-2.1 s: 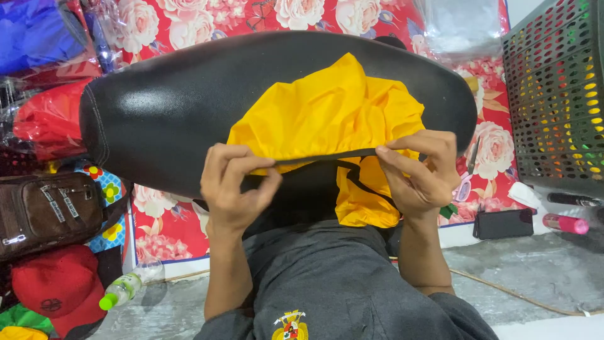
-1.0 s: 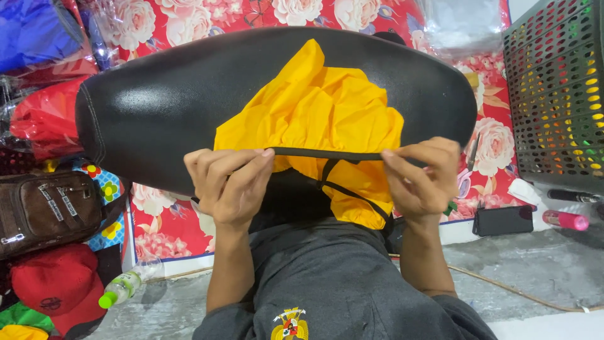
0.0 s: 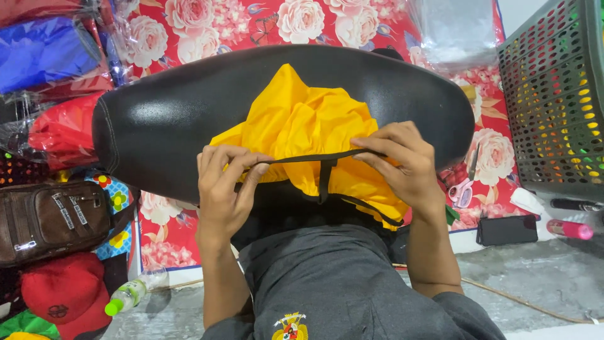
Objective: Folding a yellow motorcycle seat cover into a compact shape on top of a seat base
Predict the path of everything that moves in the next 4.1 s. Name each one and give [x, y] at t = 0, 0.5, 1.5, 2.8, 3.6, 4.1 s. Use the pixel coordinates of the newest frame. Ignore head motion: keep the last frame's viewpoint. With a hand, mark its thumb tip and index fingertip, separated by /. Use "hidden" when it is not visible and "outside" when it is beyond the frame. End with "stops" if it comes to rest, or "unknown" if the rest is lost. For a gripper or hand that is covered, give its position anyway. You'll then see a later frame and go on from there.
yellow seat cover with black trim: [316, 137] [314, 138] [309, 134] [304, 136] [303, 136] [287, 109]
left hand: [262, 157]/[268, 157] [233, 154]/[244, 160] [322, 146]/[327, 137] [289, 144]/[292, 148] [285, 136]/[282, 143] [184, 197]/[130, 240]
right hand: [358, 149]/[356, 141] [391, 132]/[386, 152] [363, 142]/[356, 153] [362, 150]/[359, 148] [381, 146]/[374, 145] [447, 135]/[456, 149]

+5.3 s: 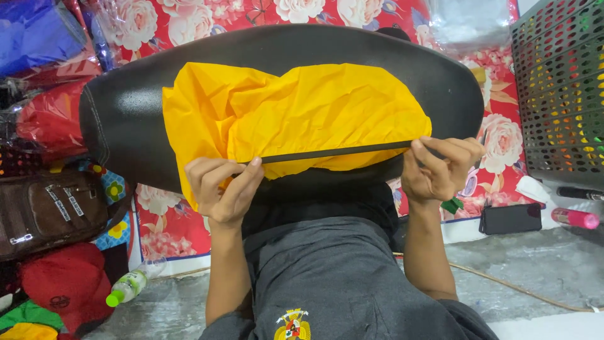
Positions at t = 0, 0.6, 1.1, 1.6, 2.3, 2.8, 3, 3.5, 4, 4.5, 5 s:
yellow seat cover with black trim: [288, 118] [286, 116] [286, 121] [287, 121] [288, 125] [288, 127] [285, 130] [286, 134] [284, 148] [279, 163] [280, 163]
left hand: [258, 151]/[261, 160] [280, 151]/[282, 149] [250, 137]/[255, 154] [282, 156]/[278, 155] [320, 170]/[308, 147] [293, 135]/[306, 141] [262, 135]/[274, 142] [226, 143]/[237, 159] [259, 156]/[268, 161] [250, 147]/[256, 169] [249, 154]/[256, 160]
right hand: [416, 138]/[410, 143] [369, 137]/[365, 130] [394, 120]/[381, 135] [371, 140]/[365, 139] [368, 145]/[371, 147] [377, 139]/[379, 148] [382, 140]/[389, 143] [403, 140]/[409, 147] [390, 136]/[393, 136] [399, 140]/[389, 159] [398, 145]/[390, 158]

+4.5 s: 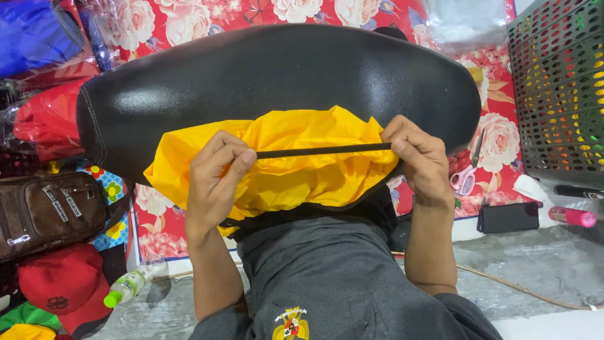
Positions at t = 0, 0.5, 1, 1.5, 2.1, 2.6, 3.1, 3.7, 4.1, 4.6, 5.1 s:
yellow seat cover with black trim: [278, 162] [279, 162] [286, 145] [276, 146] [326, 119] [304, 127] [307, 133] [316, 145] stops
left hand: [249, 146]/[255, 169] [248, 154]/[255, 159] [250, 159]/[254, 164] [304, 169]/[312, 157] [195, 185]/[190, 194] [195, 137]/[198, 147] [218, 146]/[221, 152] [251, 149]/[262, 160] [228, 143]/[241, 155] [218, 147]/[231, 154] [245, 152]/[249, 152]
right hand: [398, 139]/[388, 158] [397, 144]/[389, 157] [383, 147]/[390, 156] [346, 173]/[352, 176] [492, 174]/[506, 182] [423, 119]/[415, 128] [417, 116]/[420, 128] [407, 140]/[400, 149] [426, 127]/[414, 143] [430, 128]/[418, 144] [410, 138]/[406, 144]

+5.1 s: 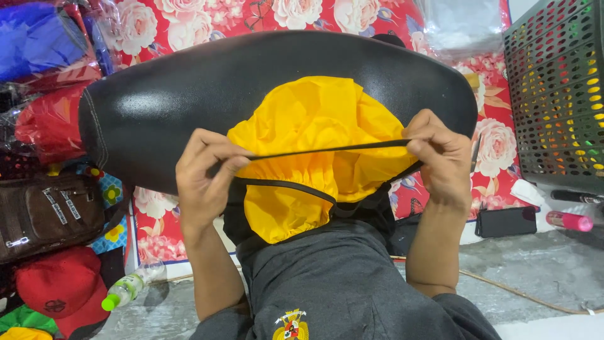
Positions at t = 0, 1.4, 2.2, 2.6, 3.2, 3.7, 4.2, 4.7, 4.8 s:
yellow seat cover with black trim: [316, 146] [303, 136] [308, 92] [314, 112] [320, 109] [326, 104] [327, 105] stops
left hand: [245, 152]/[249, 153] [286, 131]/[295, 149] [143, 156]/[141, 173] [163, 157]/[151, 159] [184, 154]/[183, 159] [213, 169]/[199, 174] [216, 164]/[203, 171] [217, 153]/[206, 160] [216, 153]/[208, 160]
right hand: [409, 140]/[404, 145] [352, 161]/[368, 159] [392, 147]/[432, 142] [351, 164]/[356, 149] [359, 141]/[349, 141] [389, 134]/[387, 123] [381, 133]/[385, 129] [388, 140]/[378, 135] [386, 142]/[378, 138]

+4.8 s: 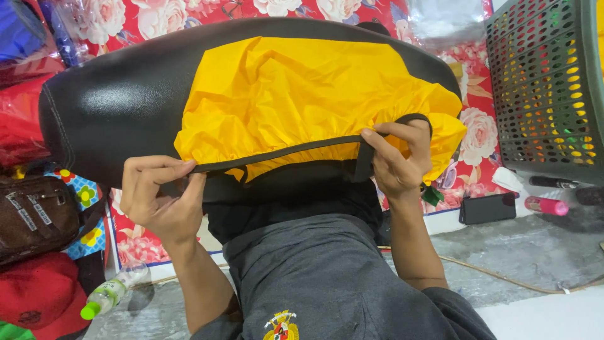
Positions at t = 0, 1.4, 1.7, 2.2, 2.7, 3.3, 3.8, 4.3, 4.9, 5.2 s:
yellow seat cover with black trim: [313, 102] [325, 105] [326, 111] [324, 114] [302, 113] [231, 98] [227, 65] [246, 49] [268, 31] [277, 54]
left hand: [198, 152]/[189, 159] [225, 164]/[228, 161] [204, 144]/[218, 159] [191, 142]/[203, 157] [137, 163]/[128, 156] outside outside outside [66, 80]/[45, 0] [97, 124]/[65, 54]
right hand: [372, 135]/[364, 132] [372, 129]/[369, 124] [386, 124]/[384, 137] [393, 121]/[389, 132] [392, 116]/[399, 94] [411, 91]/[402, 96] [433, 77]/[445, 19] outside [473, 27]/outside [457, 65]/[466, 4]

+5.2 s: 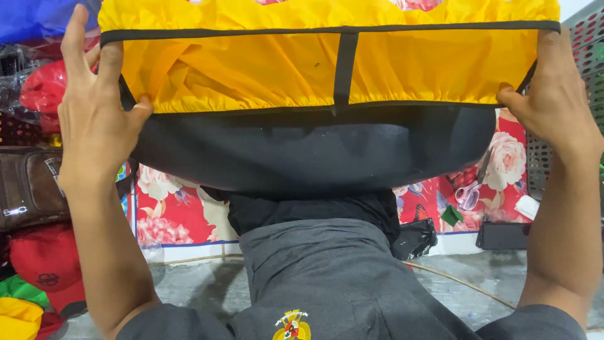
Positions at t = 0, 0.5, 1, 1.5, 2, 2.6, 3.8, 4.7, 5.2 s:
yellow seat cover with black trim: [326, 55] [318, 59] [315, 61] [314, 57] [307, 52] [310, 56] [315, 58] [317, 59] [312, 59]
left hand: [140, 102]/[123, 31] [164, 110]/[155, 74] [211, 105]/[180, 80] [224, 121]/[193, 109] [323, 107]/[331, 90] [323, 79]/[324, 61] [128, 198]/[134, 194] [170, 208]/[168, 199] [170, 130]/[142, 103]
right hand: [508, 89]/[532, 26] [493, 109]/[501, 66] [359, 113]/[364, 100] [344, 69]/[345, 63] [352, 58]/[352, 50] [349, 60]/[351, 54] [350, 61]/[351, 54] [344, 67]/[348, 61] [461, 124]/[479, 89]

